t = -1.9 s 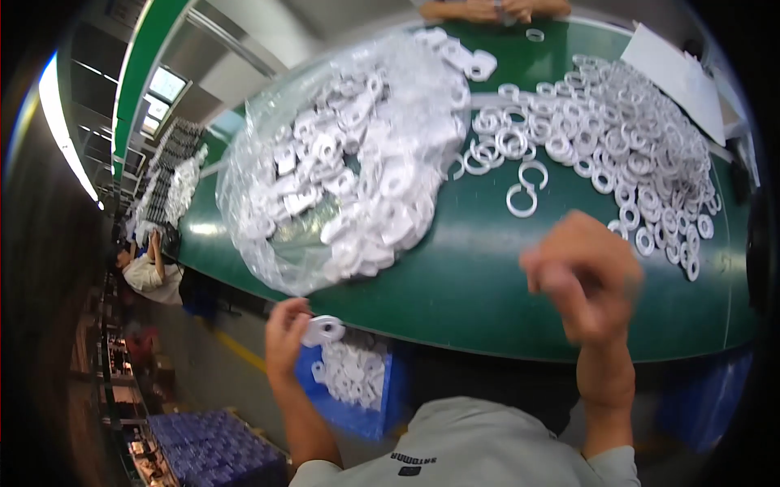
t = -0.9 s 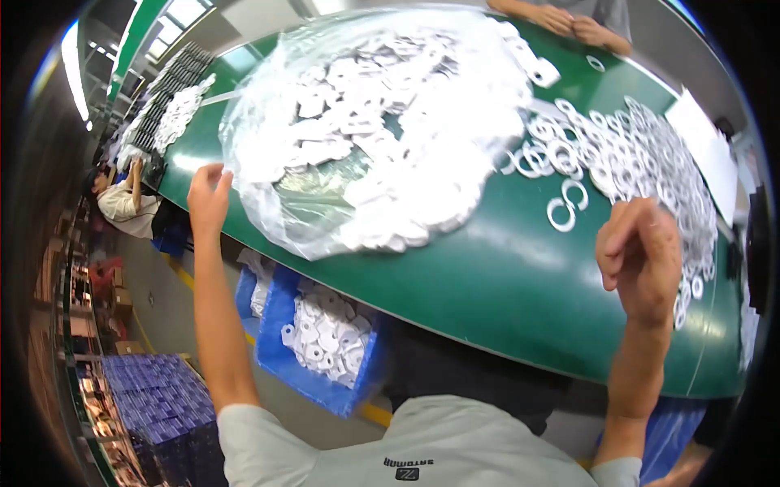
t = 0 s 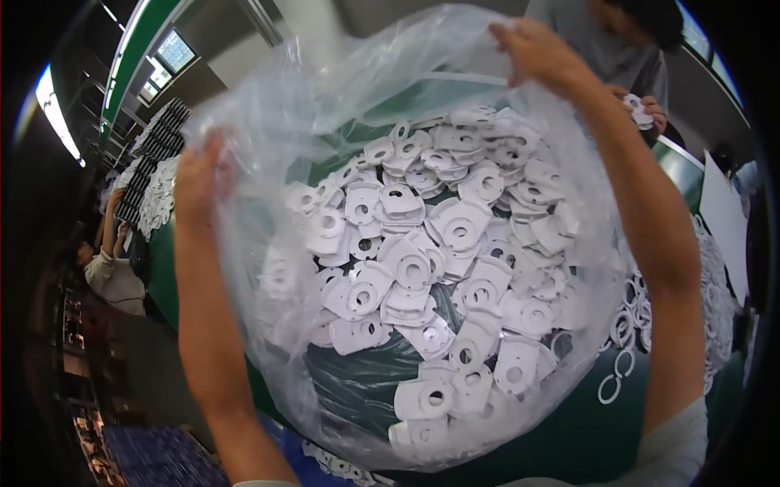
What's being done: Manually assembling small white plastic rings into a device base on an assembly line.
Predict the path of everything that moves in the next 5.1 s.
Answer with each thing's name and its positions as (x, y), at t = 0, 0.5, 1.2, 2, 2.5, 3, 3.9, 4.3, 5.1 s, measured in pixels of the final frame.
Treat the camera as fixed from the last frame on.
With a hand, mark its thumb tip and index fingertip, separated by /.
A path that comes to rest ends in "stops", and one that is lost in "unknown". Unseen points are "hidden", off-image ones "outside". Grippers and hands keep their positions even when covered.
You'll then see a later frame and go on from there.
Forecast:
clear plastic bag of white bases: (408, 250) (401, 254) (420, 285) stops
white plastic device base: hidden hidden hidden hidden hidden (417, 283) (597, 404) (532, 353) (520, 342)
left hand: (215, 136)/(224, 134) (186, 292)/(175, 273) (322, 366)/(317, 312) (460, 460)/(478, 442) (479, 243)/(461, 194) (423, 297)/(421, 286) (571, 411)/(584, 408) (511, 371)/(516, 367) (500, 366)/(498, 356)

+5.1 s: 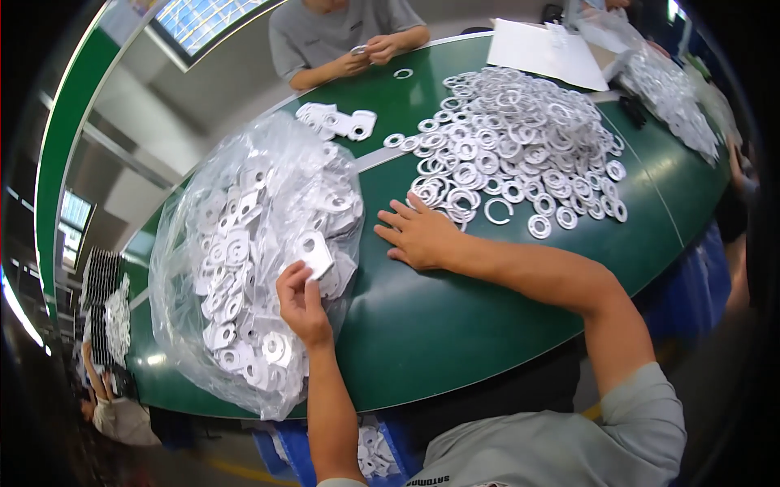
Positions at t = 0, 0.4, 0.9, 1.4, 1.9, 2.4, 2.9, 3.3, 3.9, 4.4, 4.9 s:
white plastic device base: (313, 253) (209, 264) (338, 280) (327, 275) (287, 318) (440, 243) (446, 242) (442, 242) (440, 242) (417, 231) (417, 231)
left hand: (309, 277)/(305, 272) (225, 282)/(203, 274) (350, 315)/(335, 295) (347, 293)/(341, 275) (300, 319)/(285, 316) (440, 251)/(434, 238) (441, 252)/(436, 237) (440, 251)/(433, 236) (438, 251)/(432, 236) (417, 233)/(411, 221) (416, 233)/(409, 219)
right hand: (395, 248)/(382, 223) (495, 199)/(489, 183) (528, 172)/(524, 163) (562, 158)/(560, 153) (561, 154)/(559, 150) (561, 164)/(560, 157) (557, 168)/(554, 162) (553, 171)/(550, 167) (553, 173)/(550, 170) (509, 171)/(508, 167) (477, 191)/(470, 174)

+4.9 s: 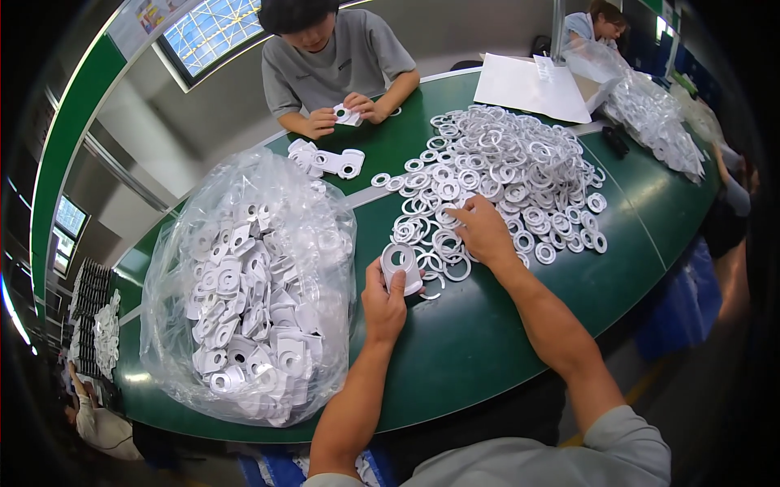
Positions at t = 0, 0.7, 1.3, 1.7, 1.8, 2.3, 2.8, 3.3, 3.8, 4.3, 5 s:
white plastic device base: (401, 268) (421, 275) (402, 275) (357, 262) (361, 263) (402, 271) (392, 225) (387, 193) stops
flat white plastic ring: (450, 215) (419, 268) (400, 262) (355, 251) (359, 252) (398, 259) (389, 215) (383, 185) stops
white C-shaped plastic ring: hidden hidden hidden (420, 281) (421, 270) (430, 264) (452, 182) (393, 162) (385, 170) (379, 167) (379, 177)
left hand: (400, 270)/(394, 256) (419, 282)/(412, 255) (392, 266)/(400, 260) (345, 254)/(354, 247) (352, 256)/(361, 248) (387, 262)/(397, 254) (383, 220)/(390, 212) (378, 187)/(385, 184) (366, 186)/(385, 183) (363, 186)/(377, 177) (363, 188)/(379, 180)
right hand: (460, 228)/(453, 212) (437, 256)/(441, 259) (441, 253)/(445, 250) (425, 296)/(430, 287) (429, 279)/(433, 273) (435, 267)/(433, 266) (443, 192)/(444, 187) (405, 156)/(405, 160) (394, 164)/(398, 169) (391, 160)/(392, 164) (390, 172)/(394, 176)

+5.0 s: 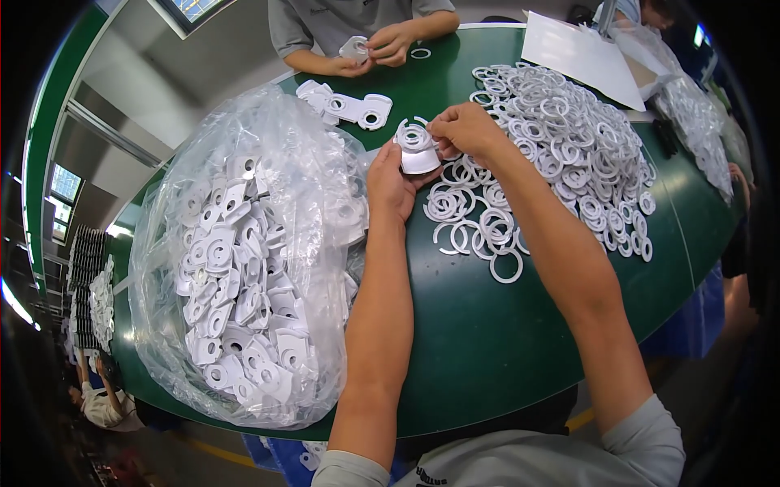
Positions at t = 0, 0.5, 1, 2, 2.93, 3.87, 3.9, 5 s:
flat white plastic ring: (413, 138) (410, 139) (411, 139) (417, 142) (428, 150) stops
white C-shaped plastic ring: (413, 131) (410, 135) (411, 136) (417, 140) (428, 149) (423, 142) (422, 142) (427, 147)
left hand: (392, 143)/(412, 134) (390, 143)/(408, 132) (391, 142)/(407, 131) (414, 154)/(410, 134) (409, 149)/(416, 139) (419, 150)/(394, 134) (420, 151)/(394, 133) (429, 165)/(391, 137)
right hand: (428, 127)/(432, 132) (428, 131)/(434, 140) (426, 131)/(434, 138) (422, 160)/(433, 146) (439, 131)/(438, 143) (438, 139)/(437, 151) (438, 139)/(437, 151) (442, 149)/(437, 146)

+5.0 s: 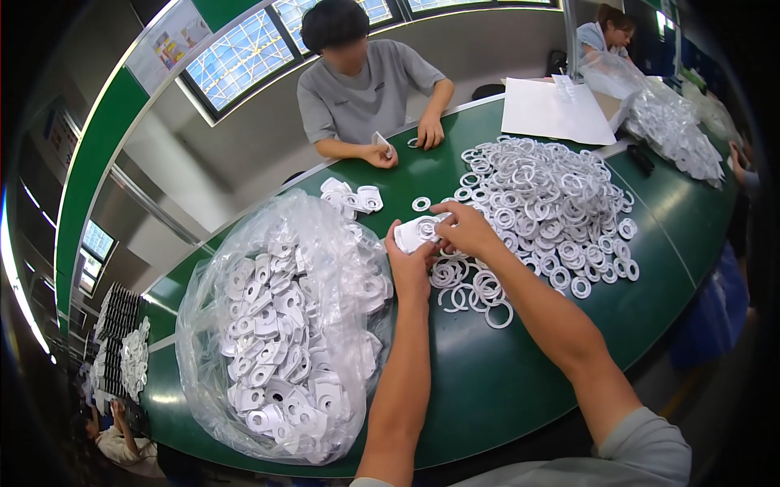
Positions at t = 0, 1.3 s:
white plastic device base: (417, 234) (454, 396)
flat white plastic ring: (427, 229) (465, 395)
white C-shaped plastic ring: (427, 229) (465, 395)
left hand: (429, 243)/(399, 224) (455, 404)/(448, 390)
right hand: (438, 229)/(435, 227) (511, 290)/(503, 289)

